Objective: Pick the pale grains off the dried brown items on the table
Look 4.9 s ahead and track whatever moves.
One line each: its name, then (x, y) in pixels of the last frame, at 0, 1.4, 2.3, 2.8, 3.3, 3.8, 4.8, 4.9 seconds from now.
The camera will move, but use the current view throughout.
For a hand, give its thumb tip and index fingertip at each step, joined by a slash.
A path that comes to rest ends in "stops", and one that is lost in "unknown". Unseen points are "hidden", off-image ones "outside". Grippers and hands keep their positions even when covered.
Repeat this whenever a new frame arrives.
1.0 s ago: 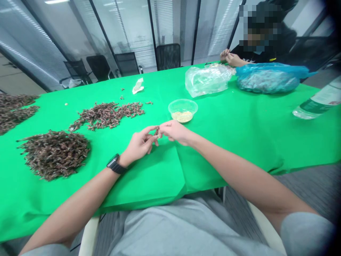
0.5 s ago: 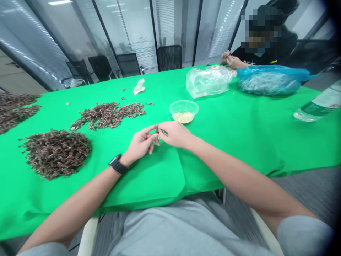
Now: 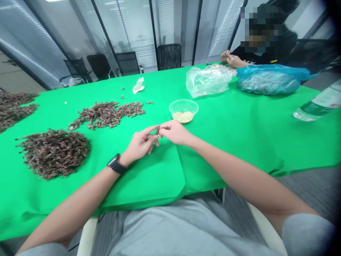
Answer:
left hand: (159, 137)/(160, 126) (158, 135)/(160, 124) (159, 137)/(163, 129) (158, 138)/(162, 129) (156, 133)/(156, 131) (156, 134)/(155, 135) stops
right hand: (161, 132)/(162, 138) (159, 131)/(163, 136) (158, 135)/(162, 139) (159, 133)/(162, 140) (161, 128)/(162, 133) (157, 131)/(156, 132) (157, 133)/(157, 137) (157, 132)/(158, 136)

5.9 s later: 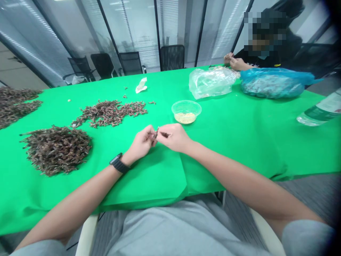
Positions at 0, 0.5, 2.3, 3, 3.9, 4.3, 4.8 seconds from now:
left hand: (158, 136)/(154, 139) (157, 133)/(153, 137) (153, 131)/(152, 134) (154, 131)/(152, 135) (152, 137)/(152, 139) (154, 132)/(153, 136) (155, 134)/(154, 137)
right hand: (159, 135)/(165, 141) (158, 134)/(164, 140) (154, 128)/(159, 131) (158, 130)/(162, 139) (159, 133)/(161, 138) stops

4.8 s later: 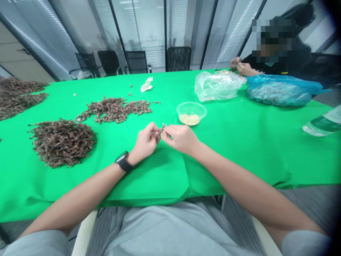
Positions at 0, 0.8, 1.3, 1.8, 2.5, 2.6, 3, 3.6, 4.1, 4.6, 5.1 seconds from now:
small dried brown sprig: (162, 130) (162, 131) (162, 131) (161, 132) (138, 118) (107, 112) (20, 110) outside (11, 137) (36, 114) (53, 119)
left hand: (159, 134)/(159, 136) (157, 136)/(158, 137) (158, 134)/(157, 136) (159, 135)/(158, 137) (137, 122)/(140, 119) (108, 117)/(112, 113) (17, 113)/(20, 108) outside (9, 141)/(10, 137) (27, 114)/(35, 113) (44, 117)/(49, 117)

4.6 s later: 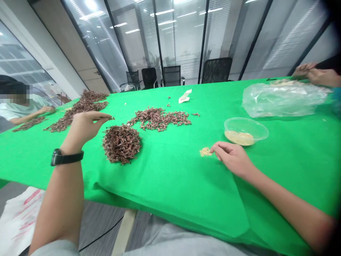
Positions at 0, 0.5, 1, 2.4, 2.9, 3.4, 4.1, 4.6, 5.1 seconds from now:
small dried brown sprig: (111, 118) (119, 123) (119, 124) hidden hidden hidden hidden hidden hidden
small dried brown sprig: hidden hidden hidden (190, 120) (186, 114) (196, 140) (207, 147) (206, 150) (207, 150)
left hand: (108, 118)/(110, 117) (115, 121)/(117, 121) (115, 123)/(119, 124) (189, 123)/(192, 122) (186, 113)/(186, 113) (196, 140)/(193, 138) (207, 148)/(204, 146) (205, 151)/(205, 149) (206, 152)/(203, 147)
right hand: (213, 147)/(212, 155) (212, 148)/(211, 156) (211, 148)/(210, 156) (211, 150)/(210, 147) (211, 150)/(209, 149) (210, 153)/(209, 153) (207, 146)/(209, 150) (206, 150)/(208, 152) (209, 149)/(209, 149)

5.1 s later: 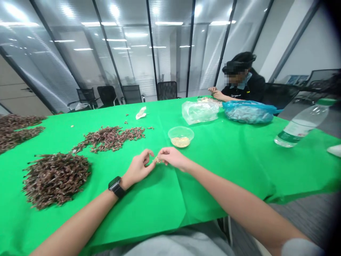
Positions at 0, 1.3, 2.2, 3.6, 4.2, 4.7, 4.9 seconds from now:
left hand: (156, 161)/(154, 157) (145, 149)/(146, 143) (155, 156)/(158, 156) (157, 161)/(157, 159) (157, 162)/(155, 162) (158, 164)/(158, 166) (158, 162)/(157, 166)
right hand: (159, 158)/(159, 159) (151, 161)/(155, 161) (157, 153)/(158, 155) (157, 157)/(157, 159) stops

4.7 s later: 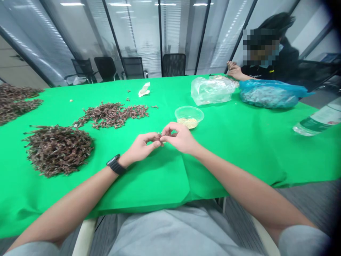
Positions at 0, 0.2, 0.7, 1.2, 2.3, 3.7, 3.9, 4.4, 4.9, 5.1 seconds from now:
small dried brown sprig: (160, 139) (160, 138) (161, 139) (156, 133) stops
left hand: (163, 143)/(163, 146) (163, 142)/(161, 146) (164, 143)/(163, 146) (159, 135)/(159, 140) (158, 133)/(160, 133) (157, 134)/(160, 133) (157, 133)/(159, 133) (158, 134)/(160, 135) (157, 133)/(159, 133) (156, 133)/(158, 132)
right hand: (161, 139)/(164, 137) (161, 138)/(164, 136) (162, 137)/(165, 136) (169, 139)/(168, 139) (163, 135)/(163, 136) (159, 137)/(160, 137) (159, 136)/(161, 137) (161, 138)/(159, 138) (159, 135)/(159, 136) (160, 135)/(160, 136)

